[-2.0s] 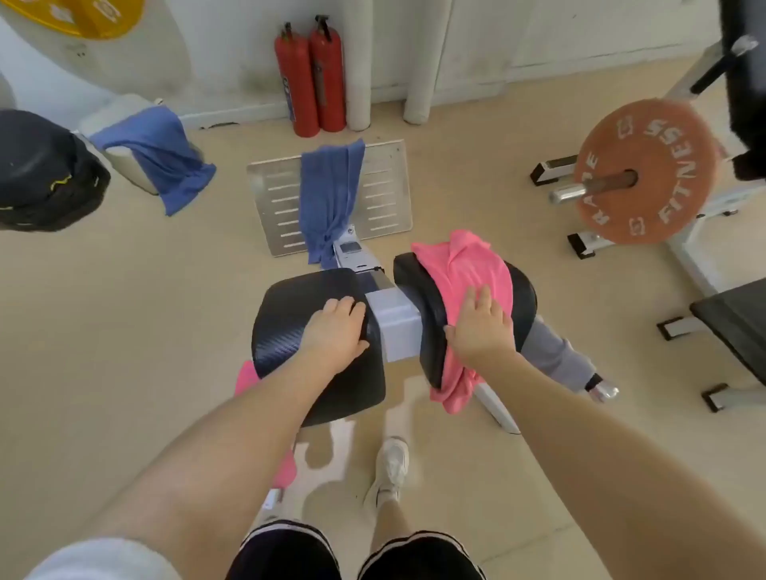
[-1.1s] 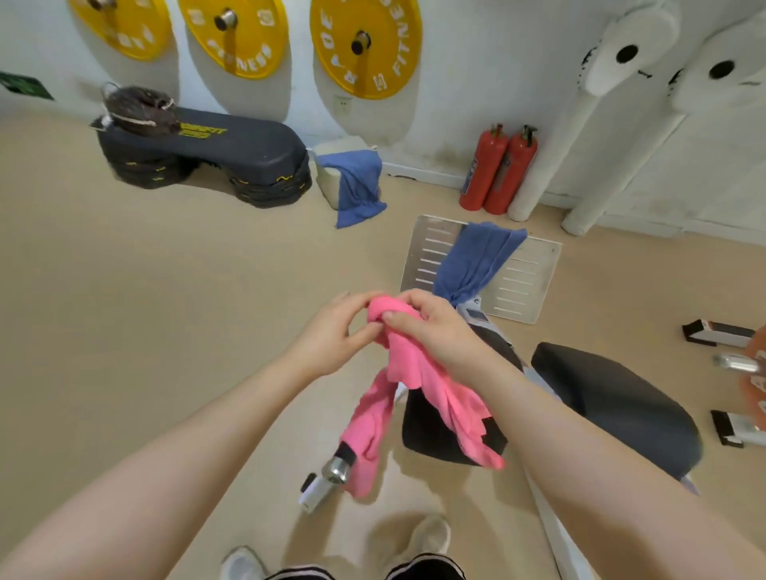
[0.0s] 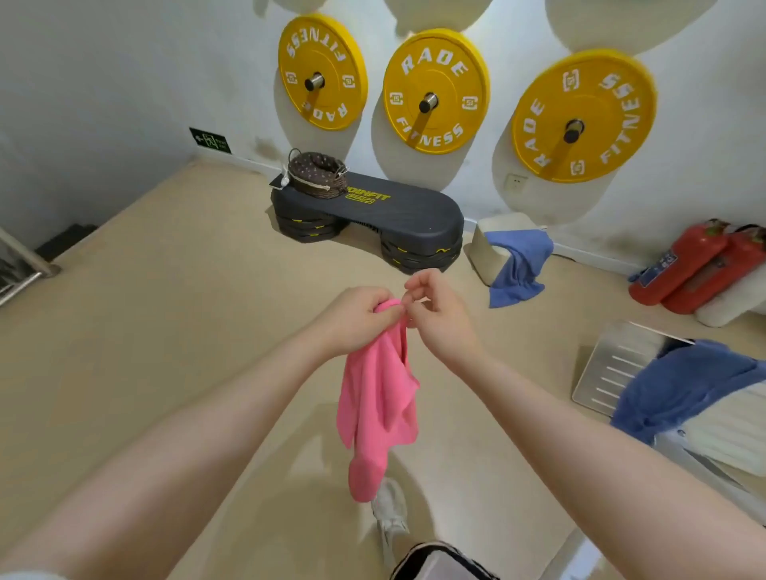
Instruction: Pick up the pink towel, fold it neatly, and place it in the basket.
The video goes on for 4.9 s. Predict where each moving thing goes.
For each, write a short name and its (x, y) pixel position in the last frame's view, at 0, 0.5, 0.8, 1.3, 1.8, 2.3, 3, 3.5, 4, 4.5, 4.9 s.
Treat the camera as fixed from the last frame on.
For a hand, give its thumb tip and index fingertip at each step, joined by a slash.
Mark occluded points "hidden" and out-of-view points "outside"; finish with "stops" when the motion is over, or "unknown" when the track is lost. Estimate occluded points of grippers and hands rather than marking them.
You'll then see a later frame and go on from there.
pink towel: (377, 395) (321, 201) (304, 156) (327, 114) (364, 116) (373, 150) (391, 203) (392, 203) (391, 199) (401, 197) (405, 205)
left hand: (400, 303)/(384, 320) (333, 167)/(332, 165) (297, 117)/(307, 114) (307, 98)/(314, 101) (343, 102)/(349, 107) (355, 142)/(351, 139) (368, 172)/(369, 171) (413, 213)/(419, 215) (427, 219)/(426, 217) (438, 209)/(440, 210) (434, 221)/(443, 215)
right hand: (411, 302)/(404, 289) (346, 170)/(347, 159) (329, 122)/(325, 122) (358, 104)/(350, 100) (388, 126)/(389, 128) (399, 156)/(403, 157) (419, 185)/(421, 190) (430, 210)/(433, 211) (431, 205)/(435, 201) (452, 200)/(451, 191) (455, 214)/(464, 217)

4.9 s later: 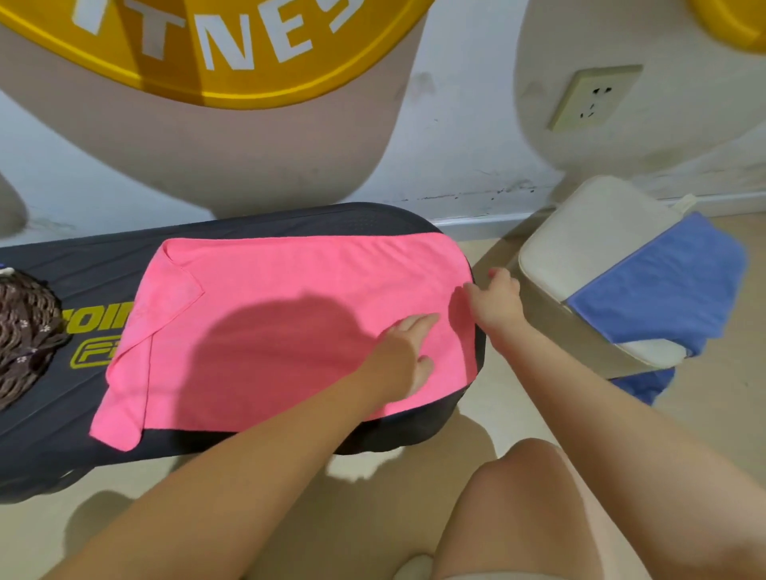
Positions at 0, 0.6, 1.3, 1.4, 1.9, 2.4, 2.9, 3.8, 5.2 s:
pink towel: (293, 329) (297, 332) (297, 325) (291, 319) (269, 323) (208, 349) (209, 359) (254, 341) (164, 365)
left hand: (424, 353)/(436, 308) (398, 370)/(408, 326) (163, 351)/(151, 340) (131, 367)/(109, 359) (122, 366)/(107, 380) (25, 363)/(40, 375) (42, 414)/(10, 428) (433, 378)/(463, 369) (182, 408)/(125, 432)
right hand: (468, 284)/(488, 274) (469, 345)/(476, 369) (197, 335)/(195, 326) (154, 328)/(153, 312) (193, 281)/(203, 270) (120, 243)/(97, 244) (120, 287)/(100, 268) (447, 255)/(464, 241) (232, 256)/(217, 256)

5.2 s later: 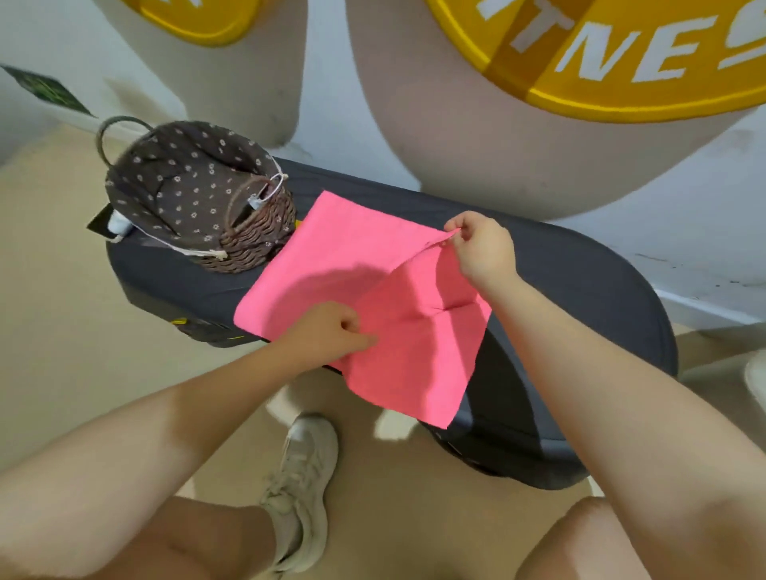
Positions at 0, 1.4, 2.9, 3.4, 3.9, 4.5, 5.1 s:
pink towel: (377, 299) (339, 301) (386, 273) (385, 262) (385, 269) (370, 267) (356, 266)
left hand: (376, 339)/(342, 337) (248, 292)/(235, 291) (352, 175)/(368, 168) (408, 279)/(409, 246) (356, 339)/(352, 300) (308, 323)/(306, 307) (359, 325)/(366, 301)
right hand: (463, 235)/(446, 229) (324, 194)/(338, 188) (499, 202)/(512, 188) (414, 310)/(431, 265) (402, 353)/(414, 337) (437, 350)/(441, 346) (416, 339)/(408, 332)

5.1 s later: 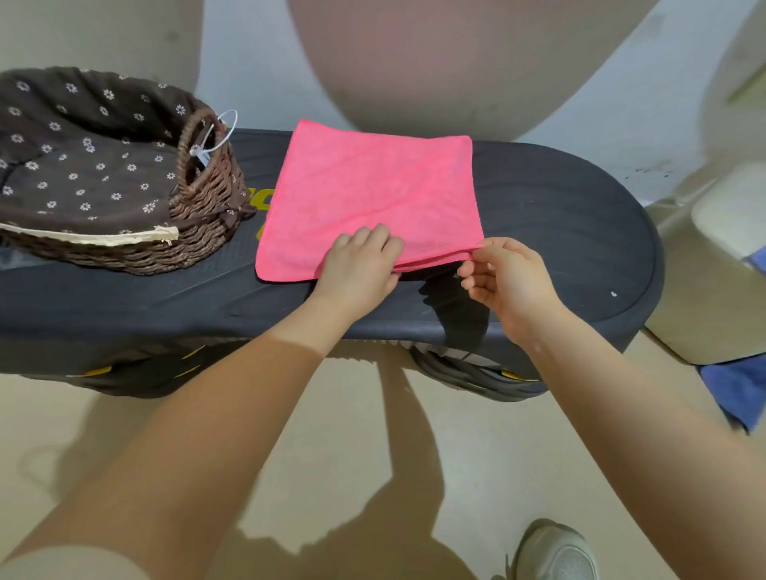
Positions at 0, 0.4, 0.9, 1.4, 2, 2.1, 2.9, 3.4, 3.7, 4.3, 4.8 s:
pink towel: (373, 201) (387, 204) (398, 247) (394, 252) (395, 258) (397, 258) (399, 277) stops
left hand: (385, 277)/(384, 247) (271, 284)/(284, 267) (282, 307)/(292, 278) (280, 301)/(293, 317) (293, 307)/(303, 322) (298, 310)/(296, 324) (287, 313)/(286, 324) (362, 218)/(335, 182) (354, 198)/(320, 169) (304, 294)/(290, 277) (310, 328)/(308, 342)
right hand: (477, 255)/(469, 249) (513, 264)/(499, 259) (500, 320)/(507, 318) (301, 312)/(308, 304) (310, 334)/(301, 330) (328, 326)/(326, 300) (458, 288)/(492, 311) (413, 251)/(426, 208) (450, 216)/(480, 186) (512, 306)/(524, 317) (479, 361)/(480, 366)

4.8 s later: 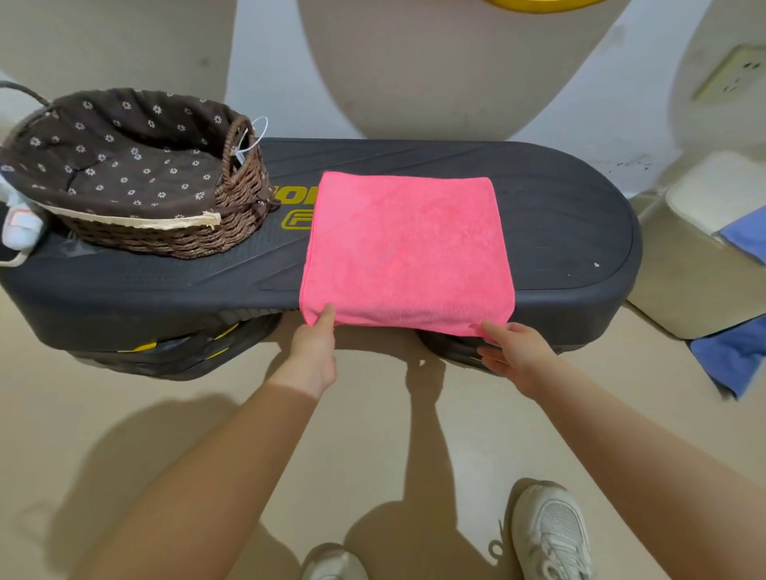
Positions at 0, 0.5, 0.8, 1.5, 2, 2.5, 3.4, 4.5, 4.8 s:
pink towel: (407, 251) (411, 256) (408, 256) (418, 227) (417, 212) (414, 219) (414, 219) (445, 247) (436, 250)
left hand: (331, 300)/(328, 317) (329, 300)/(325, 298) (329, 305)/(324, 301) (321, 250)/(321, 220) (345, 170)/(350, 176) (332, 168)/(325, 186) (376, 208)/(341, 178) (426, 235)/(393, 199) (499, 250)/(485, 211)
right hand: (479, 323)/(480, 330) (510, 308)/(524, 309) (519, 320)/(517, 317) (508, 228)/(511, 238) (496, 182)/(501, 190) (495, 181)/(497, 199) (471, 222)/(492, 198) (531, 246)/(546, 261) (523, 245)/(534, 246)

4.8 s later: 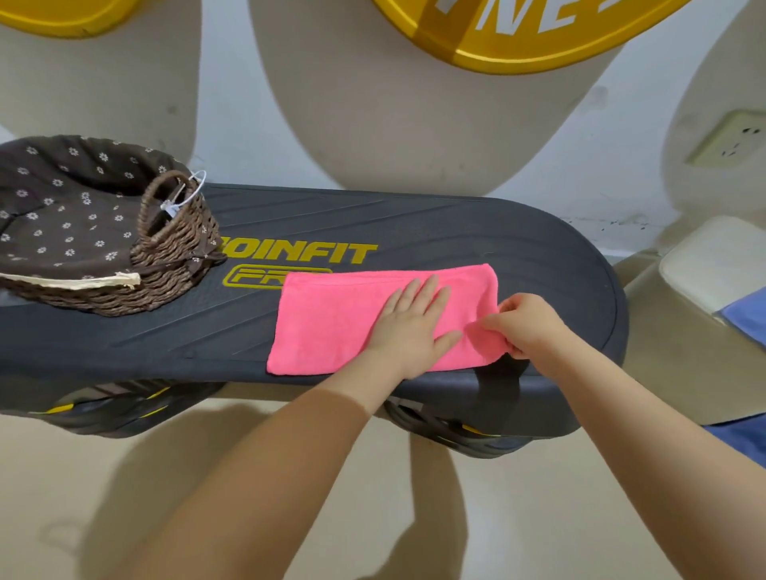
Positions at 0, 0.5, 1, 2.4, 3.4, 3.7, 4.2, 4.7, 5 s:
pink towel: (385, 319) (358, 316) (352, 319) (394, 310) (395, 308) (402, 292) (385, 251) (273, 252) (138, 223)
left hand: (456, 325)/(444, 278) (356, 300)/(366, 290) (346, 299)/(353, 282) (410, 319)/(401, 295) (407, 338)/(425, 323) (389, 282)/(394, 266) (392, 218)/(386, 223) (274, 239)/(288, 218) (117, 215)/(158, 191)
right hand: (483, 321)/(494, 324) (381, 315)/(387, 299) (355, 306)/(372, 270) (403, 288)/(421, 289) (409, 284)/(412, 257) (439, 288)/(410, 284) (405, 218)/(381, 244) (241, 215)/(226, 154) (143, 167)/(136, 153)

